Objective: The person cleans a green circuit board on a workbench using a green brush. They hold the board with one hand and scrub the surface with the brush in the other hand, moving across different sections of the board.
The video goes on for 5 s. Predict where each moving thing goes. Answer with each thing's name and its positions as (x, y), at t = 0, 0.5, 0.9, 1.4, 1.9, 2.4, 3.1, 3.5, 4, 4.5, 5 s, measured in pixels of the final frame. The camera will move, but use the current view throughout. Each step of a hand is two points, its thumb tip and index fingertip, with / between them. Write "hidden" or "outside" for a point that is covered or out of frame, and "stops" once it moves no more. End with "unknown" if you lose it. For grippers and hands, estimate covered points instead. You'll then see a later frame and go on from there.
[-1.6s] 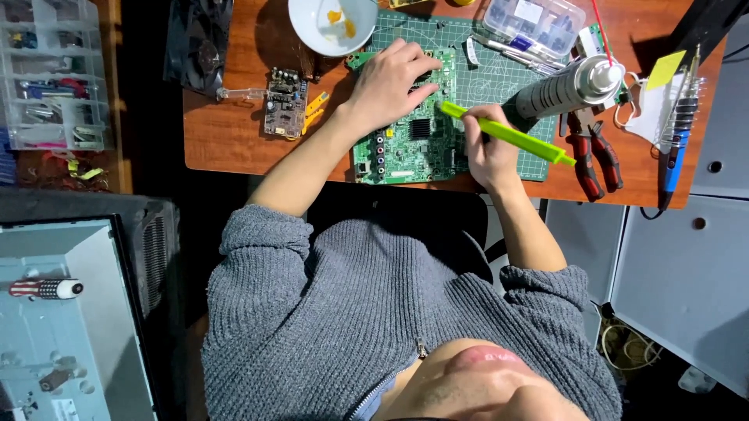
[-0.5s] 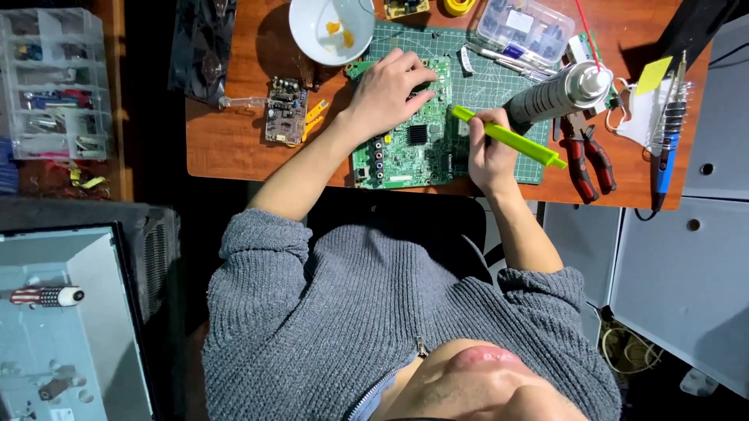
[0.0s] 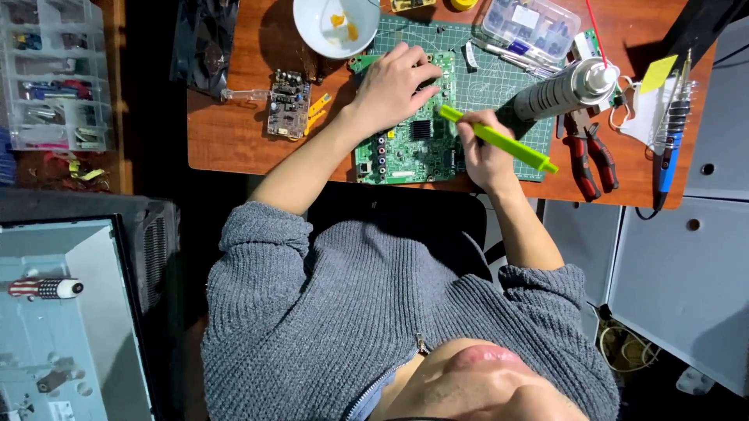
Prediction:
lime green brush: (499, 139) (511, 137) (502, 133) (510, 134) (513, 132) (506, 132) (507, 141) (495, 144) (502, 142) (515, 137) (507, 140)

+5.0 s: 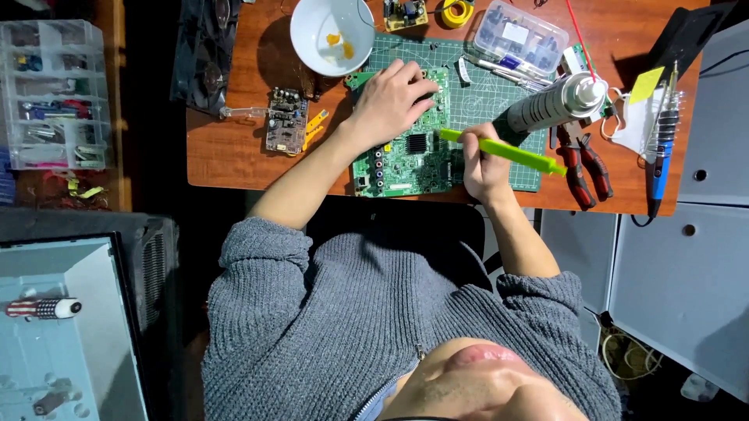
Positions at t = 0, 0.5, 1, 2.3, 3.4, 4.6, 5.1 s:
lime green brush: (502, 151) (508, 145) (499, 141) (500, 119) (501, 136) (507, 136) (506, 139)
left hand: (432, 104)/(433, 90) (433, 102)/(434, 90) (433, 102)/(434, 91) (428, 102)/(435, 93) (427, 100)/(442, 75) (428, 100)/(438, 81) (427, 100)/(438, 81)
right hand: (473, 134)/(466, 141) (473, 129)/(465, 134) (465, 127)/(457, 129) (462, 120)/(467, 114) (461, 120)/(458, 119) (470, 119)/(460, 121) (472, 117)/(463, 121)

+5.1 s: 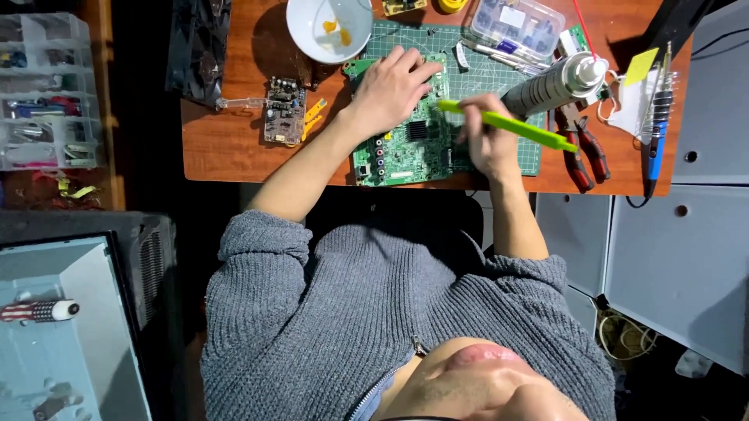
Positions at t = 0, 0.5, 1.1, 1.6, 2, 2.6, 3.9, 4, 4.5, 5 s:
left hand: (425, 88)/(436, 68) (425, 87)/(437, 67) (423, 87)/(435, 69) (424, 87)/(435, 69) (424, 87)/(435, 69) (425, 87)/(434, 68) (425, 88)/(434, 68) (425, 88)/(434, 69) (428, 88)/(427, 79) (428, 87)/(425, 80)

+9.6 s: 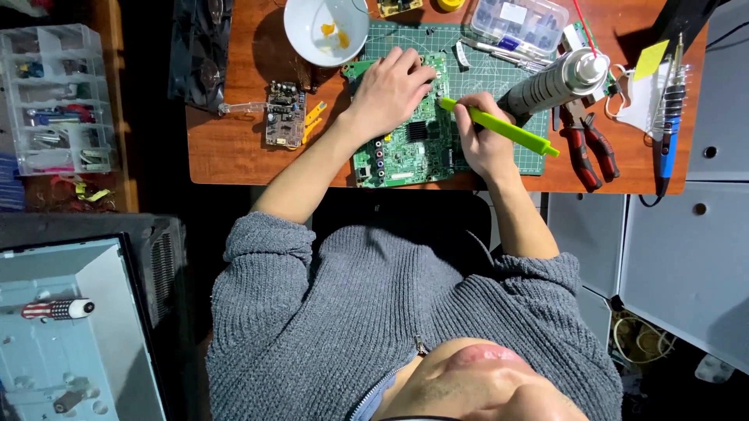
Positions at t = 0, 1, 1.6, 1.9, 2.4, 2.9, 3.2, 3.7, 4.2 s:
lime green brush: (499, 126) (509, 127) (507, 135) (521, 135) (512, 117) (509, 115) (504, 118) (514, 118) (501, 122)
right hand: (459, 107)/(461, 108) (463, 105)/(464, 110) (472, 101)/(471, 103) (475, 104)/(472, 101) (470, 103)/(461, 104) (470, 102)/(463, 105) (472, 103)/(463, 105) (475, 101)/(467, 104) (470, 105)/(463, 105)

